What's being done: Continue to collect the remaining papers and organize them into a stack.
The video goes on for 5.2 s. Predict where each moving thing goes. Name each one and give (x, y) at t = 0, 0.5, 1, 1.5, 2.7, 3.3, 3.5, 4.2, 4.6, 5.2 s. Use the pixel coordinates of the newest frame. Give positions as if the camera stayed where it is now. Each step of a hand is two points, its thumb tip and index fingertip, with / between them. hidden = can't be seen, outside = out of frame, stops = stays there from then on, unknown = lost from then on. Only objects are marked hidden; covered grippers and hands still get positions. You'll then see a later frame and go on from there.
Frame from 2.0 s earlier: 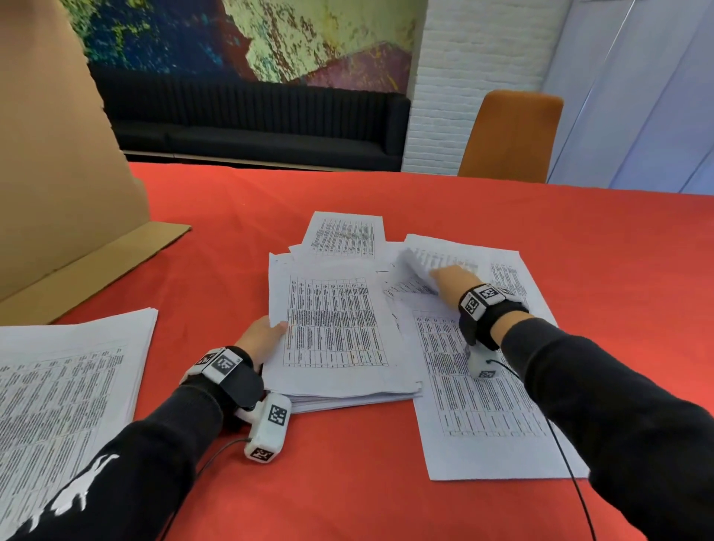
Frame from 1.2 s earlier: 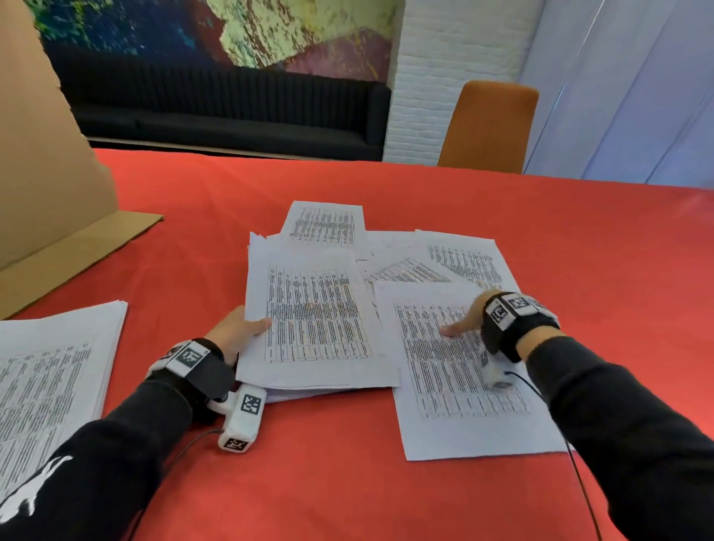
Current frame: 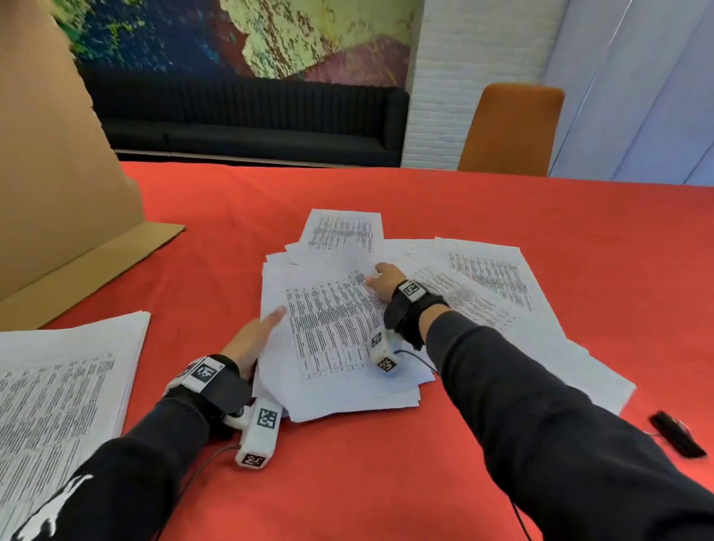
stack of printed papers: (335, 332) (332, 331) (331, 330) (332, 329) (336, 150) (327, 231) (339, 203) (322, 251) (314, 248) (306, 233)
left hand: (285, 305)/(296, 318) (298, 340)/(302, 321) (297, 342)/(302, 324) (300, 339)/(303, 324) (246, 182)/(231, 148) (244, 161)/(232, 155) (263, 169)/(267, 144) (235, 199)/(236, 200) (223, 234)/(216, 226) (218, 264)/(239, 267)
right hand: (369, 278)/(374, 277) (453, 311)/(498, 315) (489, 306)/(503, 300) (485, 203)/(478, 198) (380, 185)/(375, 183) (378, 198)/(371, 187) (375, 176)/(371, 164) (358, 238)/(357, 219) (349, 249)/(351, 237) (316, 259)/(333, 247)

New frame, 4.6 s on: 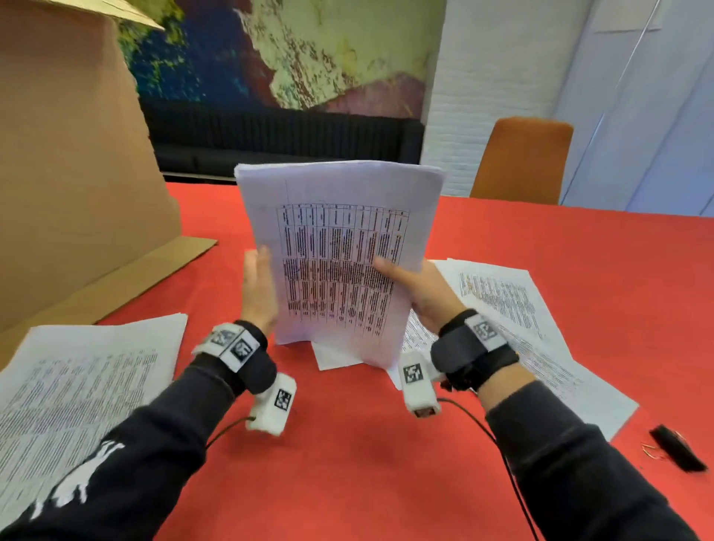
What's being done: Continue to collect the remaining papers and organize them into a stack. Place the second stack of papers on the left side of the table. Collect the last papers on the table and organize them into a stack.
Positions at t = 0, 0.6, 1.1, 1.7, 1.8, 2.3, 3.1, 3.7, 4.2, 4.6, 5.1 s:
stack of printed papers: (337, 262) (328, 249) (99, 360) (73, 422) (82, 398) stops
loose pile of printed papers: (508, 318) (508, 318) (508, 318) (508, 318) (508, 318) (414, 317) (423, 300) (383, 354) (378, 364) (332, 374) (317, 352)
left hand: (264, 245)/(256, 238) (259, 270)/(275, 274) outside outside outside (260, 287)/(262, 291) (328, 293)/(323, 313) (313, 366)/(316, 341) (298, 387)/(308, 374) (284, 367)/(289, 351) (271, 369)/(274, 358)
right hand: (371, 261)/(372, 252) (341, 269)/(355, 261) (171, 378)/(169, 369) (143, 430)/(148, 426) (160, 399)/(185, 395) (336, 354)/(353, 318) (360, 336)/(359, 328) (468, 380)/(496, 349) (462, 319)/(479, 318) (381, 342)/(377, 341) (474, 328)/(509, 349)

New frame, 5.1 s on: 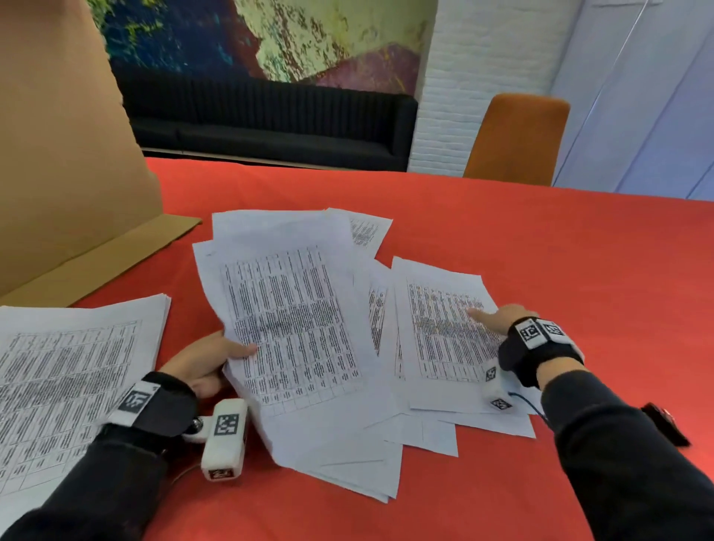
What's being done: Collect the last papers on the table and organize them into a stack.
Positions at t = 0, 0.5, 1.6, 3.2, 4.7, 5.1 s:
loose pile of printed papers: (307, 335) (343, 334) (309, 298) (312, 304) (377, 294) (371, 315)
left hand: (259, 352)/(262, 341) (300, 348)/(310, 316) (244, 322)/(244, 304) (240, 295)/(242, 283) (334, 286)/(323, 280) (320, 289)/(316, 290)
right hand: (466, 309)/(501, 330) (397, 327)/(398, 331) (447, 251)/(447, 251) (424, 222)/(423, 225) (571, 236)/(565, 231) (469, 306)/(460, 300)

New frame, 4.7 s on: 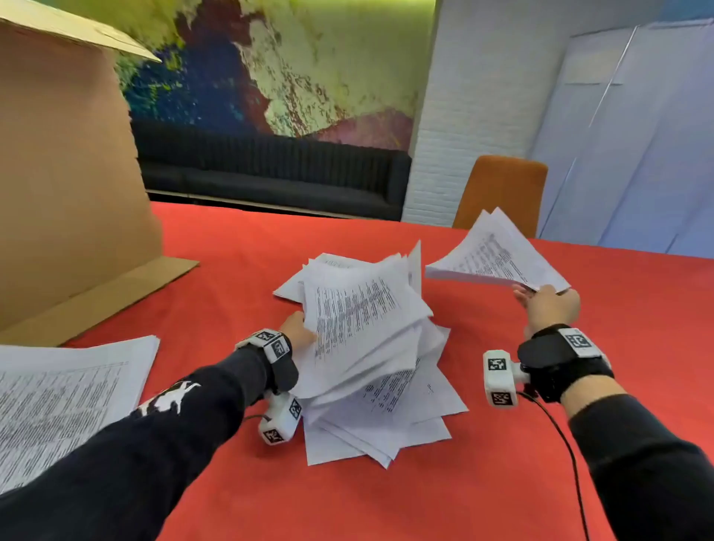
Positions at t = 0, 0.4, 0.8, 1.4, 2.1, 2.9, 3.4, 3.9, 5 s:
loose pile of printed papers: (363, 340) (356, 361) (369, 365) (361, 371) (361, 371) (364, 369) (359, 369) (356, 358) (357, 360)
printed paper sheets: (312, 273) (312, 273) (312, 273) (329, 262) (361, 184) (353, 372) hidden hidden hidden
left hand: (320, 331)/(311, 325) (307, 334)/(304, 335) (317, 293)/(304, 320) (304, 297)/(296, 297) (368, 231)/(376, 218) (305, 338)/(292, 339) (305, 313)/(306, 319) (302, 306)/(309, 304) (310, 310)/(300, 317)
right hand: (542, 290)/(538, 284) (449, 354)/(441, 349) (417, 413)/(439, 411) (348, 381)/(349, 336) (459, 253)/(402, 270) (438, 365)/(452, 345) (419, 335)/(423, 333) (411, 300)/(409, 304) (407, 325)/(424, 340)

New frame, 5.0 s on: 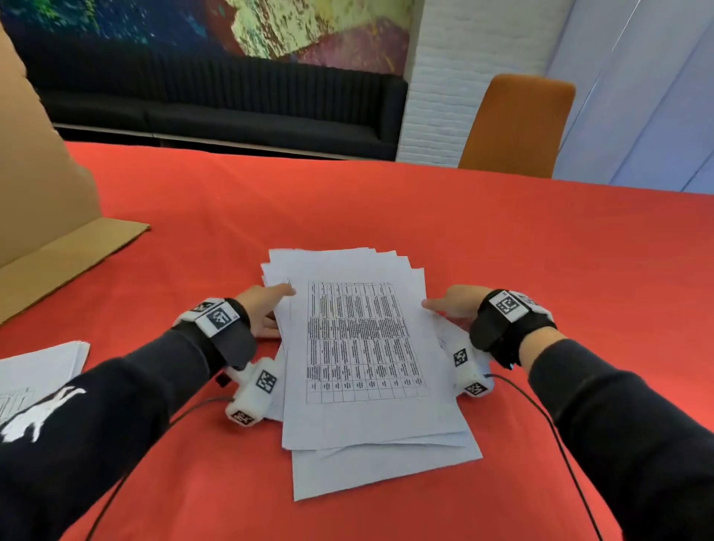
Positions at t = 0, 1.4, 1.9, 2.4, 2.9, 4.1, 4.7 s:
loose pile of printed papers: (359, 346) (355, 378) (351, 375) (359, 275) (369, 312) (357, 341) (305, 384)
left hand: (297, 291)/(284, 297) (310, 328)/(283, 318) (289, 324)/(277, 317) (259, 208)/(255, 184) (303, 288)/(290, 259) (219, 377)/(225, 363) (227, 363)/(236, 351)
right hand: (422, 304)/(443, 322) (410, 325)/(426, 318) (391, 329)/(412, 301) (426, 236)/(422, 206) (408, 315)/(409, 282) (492, 266)/(481, 268) (355, 367)/(367, 377)

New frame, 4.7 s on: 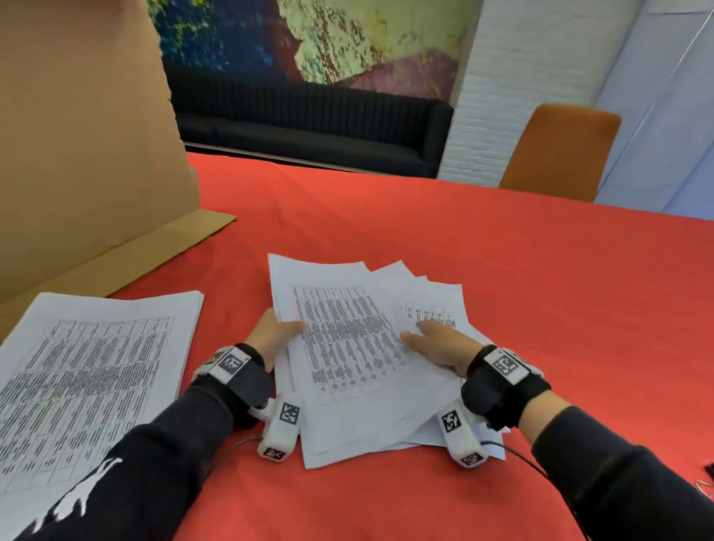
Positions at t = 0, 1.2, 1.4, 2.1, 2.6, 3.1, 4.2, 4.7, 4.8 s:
loose pile of printed papers: (357, 346) (379, 245) (399, 258) (421, 346) (409, 346) (448, 332) (425, 344) (457, 304) (448, 317)
left hand: (305, 315)/(310, 309) (313, 247)/(323, 244) (341, 256)/(344, 254) (368, 329)/(362, 330) (374, 315)/(377, 299) (369, 315)/(356, 308) (387, 298)/(386, 282) (377, 294)/(365, 299) (371, 300)/(356, 309)
right hand: (402, 331)/(409, 344) (390, 291)/(395, 280) (435, 277)/(439, 271) (469, 354)/(468, 352) (458, 360)/(451, 357) (505, 326)/(501, 328) (471, 348)/(470, 346) (520, 311)/(512, 304) (509, 327)/(500, 323)

